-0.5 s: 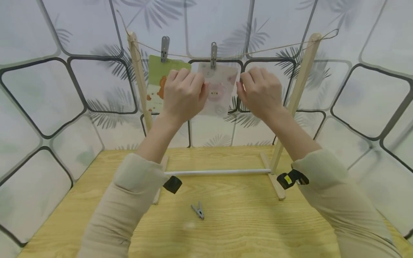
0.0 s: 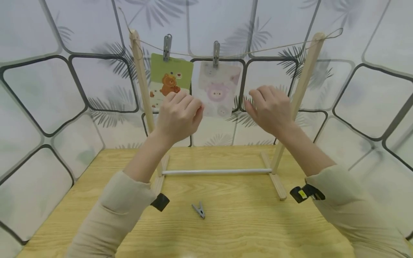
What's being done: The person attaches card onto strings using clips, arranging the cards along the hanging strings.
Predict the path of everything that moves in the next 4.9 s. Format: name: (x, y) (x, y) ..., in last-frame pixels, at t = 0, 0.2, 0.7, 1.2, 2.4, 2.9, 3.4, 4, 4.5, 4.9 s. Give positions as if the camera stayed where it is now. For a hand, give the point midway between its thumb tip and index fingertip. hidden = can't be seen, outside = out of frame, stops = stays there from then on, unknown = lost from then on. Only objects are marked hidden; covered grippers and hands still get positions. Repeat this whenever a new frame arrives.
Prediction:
gray clip: (200, 211) (200, 211) (200, 211) (200, 211) (200, 211) (201, 210) (203, 204) (203, 192) stops
left hand: (199, 105) (196, 116) (186, 133) (183, 154) (195, 196) (197, 205) (196, 202) (196, 192) stops
right hand: (250, 97) (255, 105) (272, 125) (292, 135) (315, 163) (318, 168) (320, 173) (320, 180) (318, 179) (318, 175)

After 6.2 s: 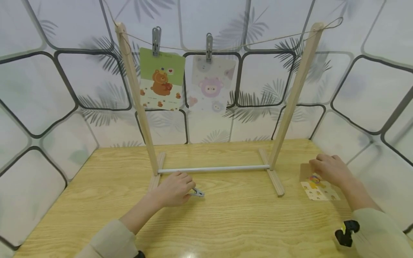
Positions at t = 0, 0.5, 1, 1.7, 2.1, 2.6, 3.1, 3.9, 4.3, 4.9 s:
gray clip: (197, 193) (198, 193) (199, 192) (201, 192) (201, 192) (201, 192) (202, 191) (205, 184) (209, 170) (218, 161)
orange and yellow cartoon card: (318, 182) (312, 176) (301, 171) (287, 162) (273, 158) (260, 157) (258, 156) (254, 148) (258, 143) (257, 142)
left hand: (192, 191) (193, 190) (194, 190) (196, 189) (196, 189) (196, 189) (196, 189) (200, 182) (204, 168) (213, 160)
right hand: (314, 170) (310, 161) (304, 155) (292, 151) (281, 146) (277, 147) (276, 145) (276, 138) (277, 136) (280, 134)

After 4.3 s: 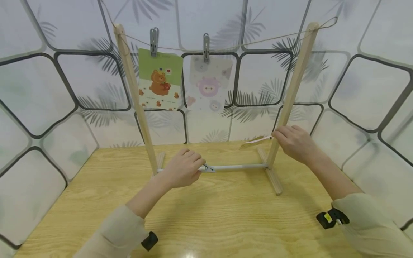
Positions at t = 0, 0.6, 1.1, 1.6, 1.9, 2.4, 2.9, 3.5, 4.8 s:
gray clip: (208, 168) (216, 160) (223, 149) (226, 140) (228, 134) (235, 124) (234, 101) (237, 74) (238, 51)
orange and yellow cartoon card: (256, 141) (254, 141) (260, 139) (258, 132) (258, 129) (260, 126) (260, 118) (258, 110) (258, 94)
left hand: (202, 167) (212, 159) (218, 148) (224, 138) (227, 132) (233, 121) (233, 100) (233, 73) (235, 49)
right hand: (275, 134) (277, 133) (279, 130) (280, 123) (280, 121) (284, 114) (284, 106) (284, 99) (284, 84)

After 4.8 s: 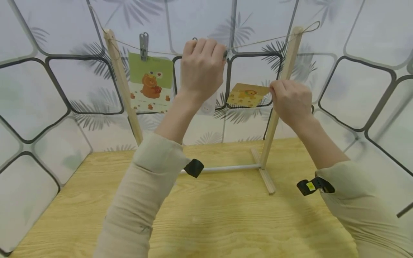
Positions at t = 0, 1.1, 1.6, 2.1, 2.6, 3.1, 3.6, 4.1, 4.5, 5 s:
gray clip: (225, 54) hidden hidden hidden hidden hidden hidden hidden hidden (246, 45)
orange and yellow cartoon card: (247, 95) (245, 93) (246, 91) (245, 87) (245, 84) (251, 76) (253, 71) (253, 70) (252, 70) (249, 76)
left hand: (222, 53) (226, 50) (230, 51) (229, 51) (235, 49) (244, 47) (241, 50) (241, 49) (247, 42) (232, 45)
right hand: (272, 86) (268, 81) (267, 76) (268, 72) (267, 69) (274, 63) (276, 57) (275, 56) stops

